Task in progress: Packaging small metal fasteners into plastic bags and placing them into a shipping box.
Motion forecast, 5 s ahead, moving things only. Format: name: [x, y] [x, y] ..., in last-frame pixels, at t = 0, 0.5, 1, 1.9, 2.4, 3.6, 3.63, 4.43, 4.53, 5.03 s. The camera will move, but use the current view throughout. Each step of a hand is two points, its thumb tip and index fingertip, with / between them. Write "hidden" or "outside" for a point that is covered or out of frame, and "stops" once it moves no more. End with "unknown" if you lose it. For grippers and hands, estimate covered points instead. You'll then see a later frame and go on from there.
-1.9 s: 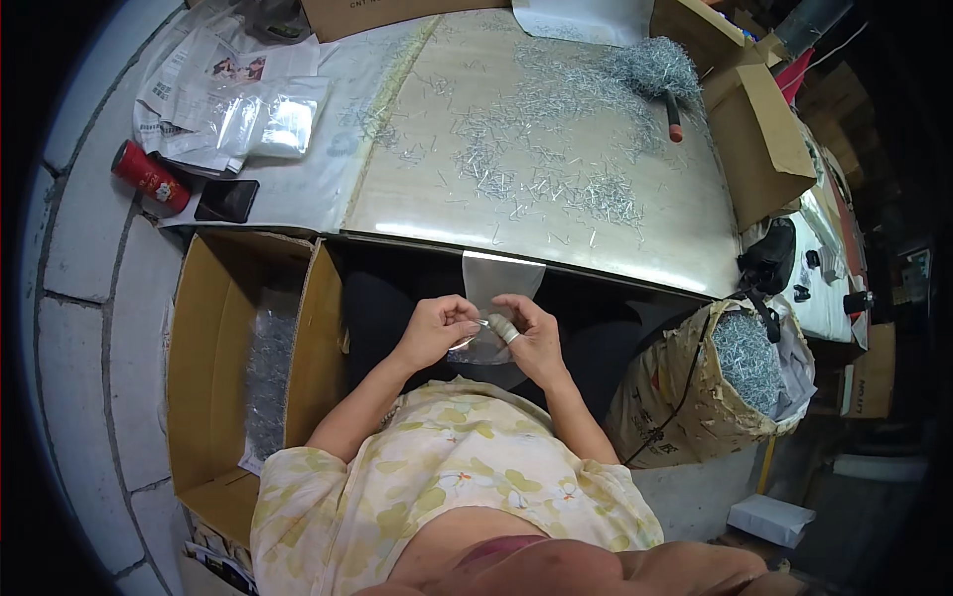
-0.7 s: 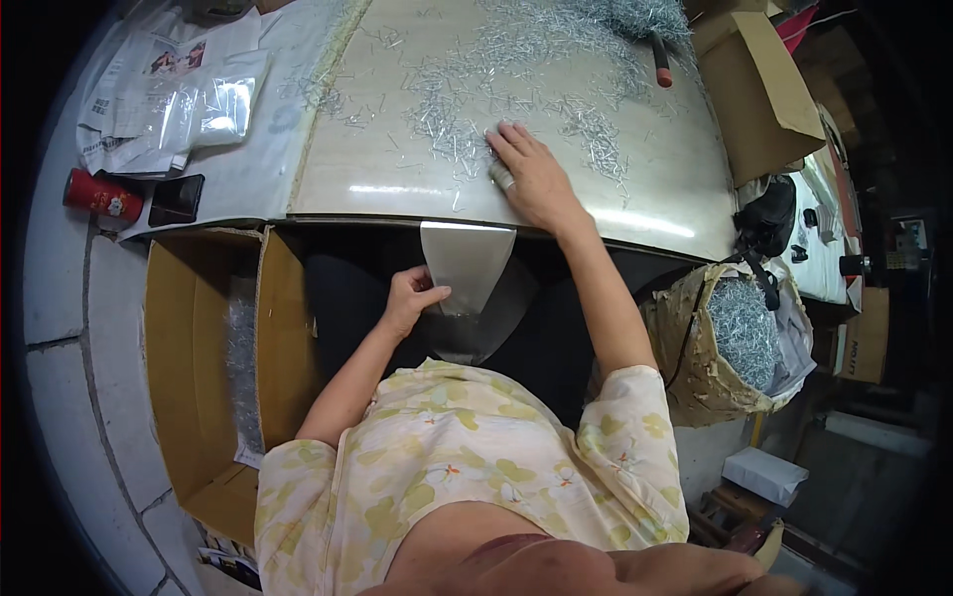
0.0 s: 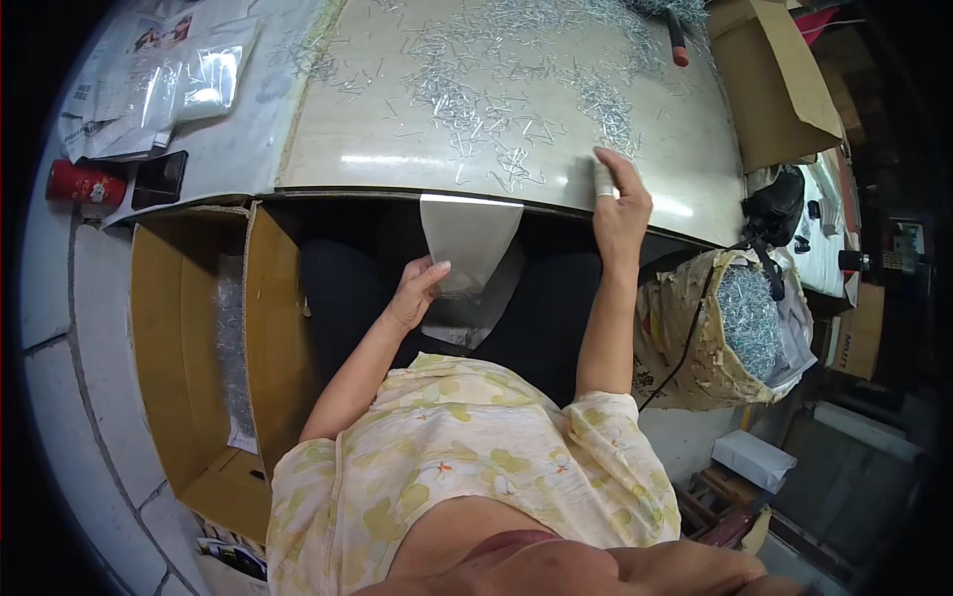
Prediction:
small clear plastic bag: [459, 295] [462, 300] [466, 296] [464, 293] [460, 304] [462, 300] [458, 301] [465, 291] [475, 272] [639, 190]
left hand: [445, 264]/[460, 255] [438, 264]/[462, 263] [425, 244]/[473, 244] [450, 300]/[473, 284] [466, 316]/[472, 293] [461, 313]/[471, 286] [462, 314]/[470, 287] [457, 254]/[480, 251] [465, 255]/[478, 238] [444, 250]/[457, 241]
right hand: [597, 164]/[596, 146] [463, 141]/[466, 103] [493, 139]/[493, 108] [492, 291]/[475, 267] [480, 130]/[472, 103] [491, 290]/[468, 273] [486, 294]/[463, 279] [474, 272]/[474, 260] [484, 255]/[485, 249] [659, 191]/[659, 188]

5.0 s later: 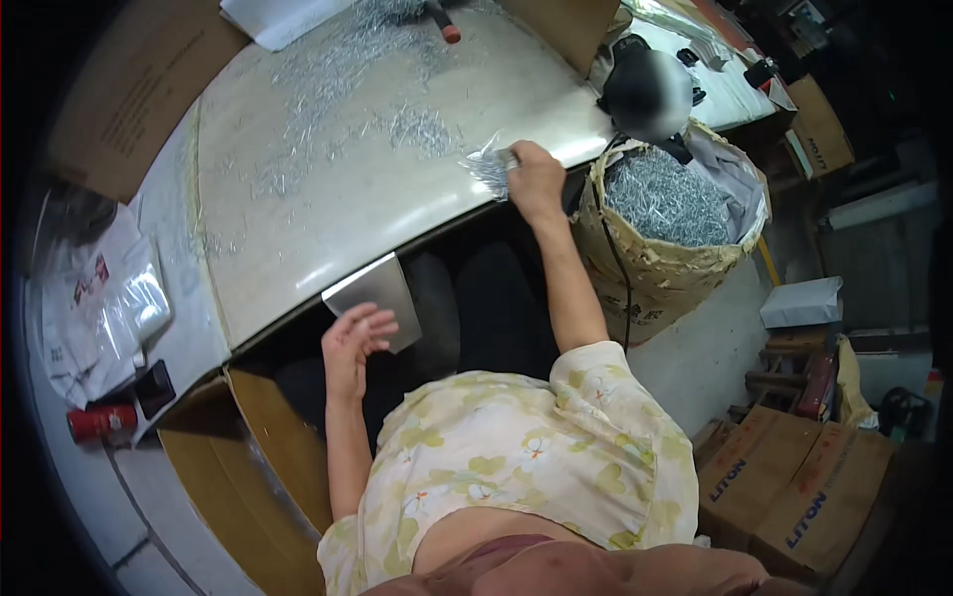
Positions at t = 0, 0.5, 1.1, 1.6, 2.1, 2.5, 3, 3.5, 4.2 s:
small clear plastic bag: [488, 168] [580, 93] [567, 86] stops
thin bunch of empty clear plastic bags: hidden hidden hidden hidden [119, 329] [116, 329] [117, 324] [114, 324] [84, 341]
left hand: [365, 322]/[374, 308] [378, 343]/[386, 330] [281, 320]/[289, 314] [182, 308]/[159, 305] [98, 351]/[96, 345] [102, 347]/[105, 345] [107, 332]/[105, 330] [113, 329]/[112, 330] [78, 358]/[77, 359]
right hand: [504, 157]/[504, 153] [588, 82]/[595, 75] [375, 146]/[378, 109] [365, 174]/[359, 142] [362, 169]/[361, 141] [375, 168]/[363, 146] stops

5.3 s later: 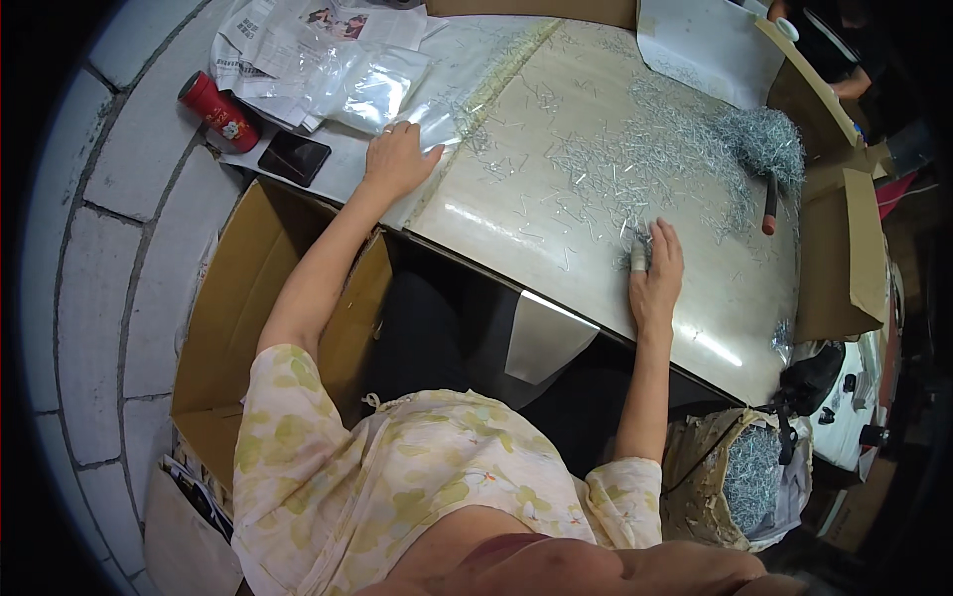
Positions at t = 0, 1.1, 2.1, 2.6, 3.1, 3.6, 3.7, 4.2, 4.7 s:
small clear plastic bag: hidden hidden hidden hidden hidden [430, 172] [466, 226] [503, 355] [503, 399]
thin bunch of empty clear plastic bags: [436, 124] [411, 131] [417, 141] stops
left hand: [425, 148]/[411, 140] [370, 125]/[374, 116] [407, 123]/[397, 119] [399, 122]/[392, 123] [404, 114]/[393, 115] [420, 131]/[432, 142] [469, 177]/[479, 193] [512, 315]/[517, 309] [489, 383]/[484, 379]
right hand: [638, 245]/[648, 224] [417, 166]/[399, 139] [585, 341]/[585, 313] [589, 352]/[587, 327] [581, 355]/[579, 333] [571, 346]/[571, 323] [557, 323]/[562, 295] [529, 341]/[533, 337] [524, 397]/[526, 391]

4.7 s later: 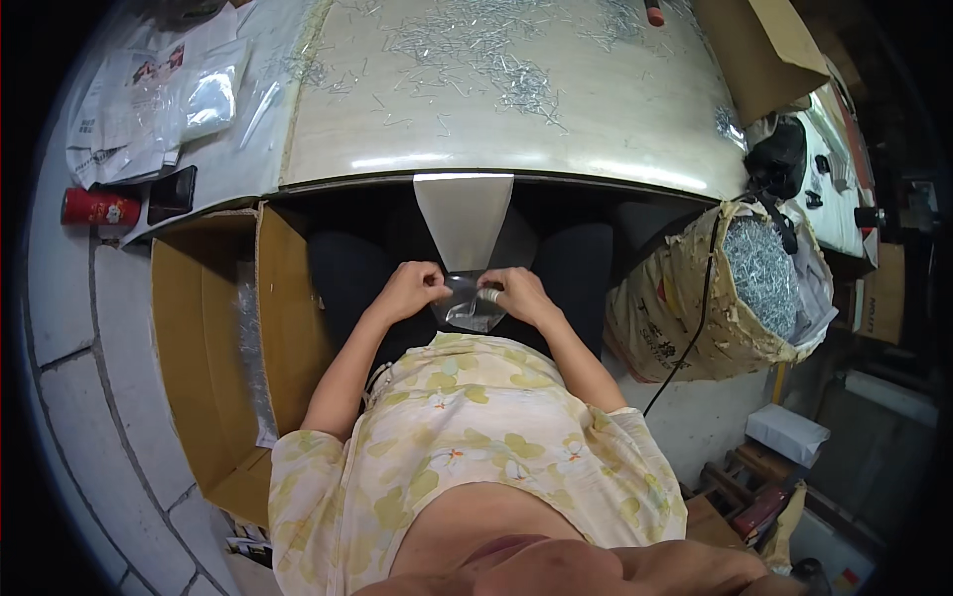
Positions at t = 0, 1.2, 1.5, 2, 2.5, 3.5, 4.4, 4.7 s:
small clear plastic bag: [468, 302] [471, 279] [474, 277] [471, 273] [467, 278] [473, 275] [461, 277] [459, 297]
left hand: [446, 294]/[440, 292] [434, 237]/[469, 236] [416, 224]/[461, 242] [416, 235]/[476, 247] [476, 279]/[479, 268] [469, 294]/[478, 264] [474, 292]/[479, 265] [469, 293]/[475, 281]
right hand: [486, 290]/[485, 283] [467, 113]/[478, 80] [456, 145]/[465, 108] [525, 236]/[511, 214] [480, 260]/[461, 240] [443, 157]/[435, 130] [486, 267]/[465, 251] [459, 285]/[451, 276]

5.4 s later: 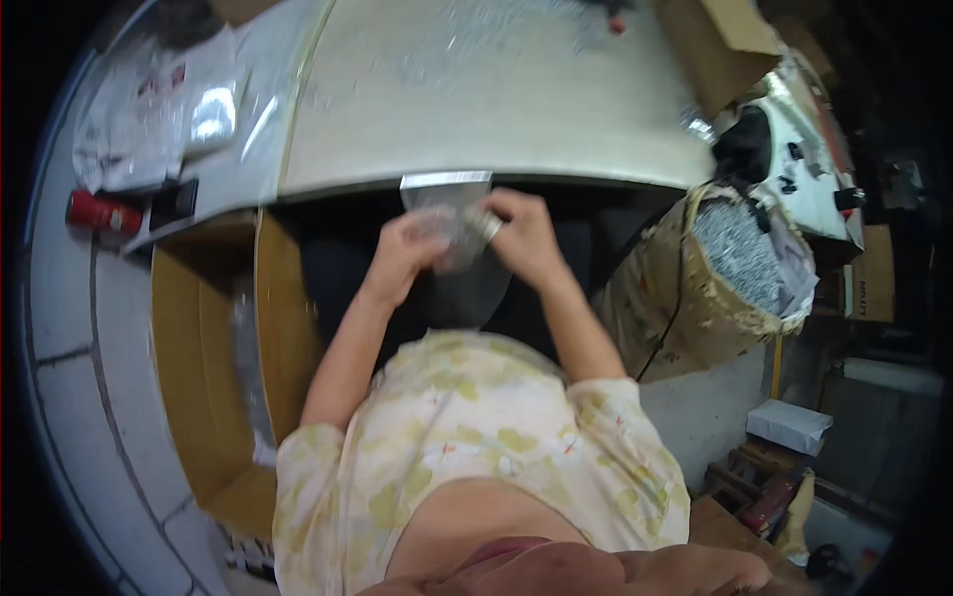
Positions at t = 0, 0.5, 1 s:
small clear plastic bag: [459, 235] [484, 210] [684, 138]
left hand: [447, 238]/[452, 210] [436, 236]/[448, 233] [442, 256]/[454, 254]
right hand: [471, 217]/[476, 216] [502, 184]/[505, 183] [699, 140]/[703, 133]

